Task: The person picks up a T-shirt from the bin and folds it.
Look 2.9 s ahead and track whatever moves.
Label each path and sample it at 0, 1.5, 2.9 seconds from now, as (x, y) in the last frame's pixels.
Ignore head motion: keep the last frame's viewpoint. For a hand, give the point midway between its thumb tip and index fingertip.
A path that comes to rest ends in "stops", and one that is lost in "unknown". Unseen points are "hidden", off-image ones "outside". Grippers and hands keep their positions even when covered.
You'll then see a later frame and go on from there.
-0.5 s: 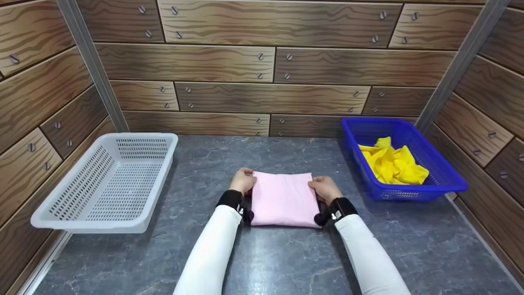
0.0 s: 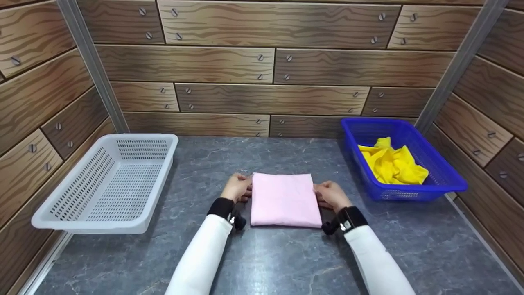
left hand: (258, 183) (255, 226) (283, 223)
right hand: (319, 191) (328, 228) (296, 224)

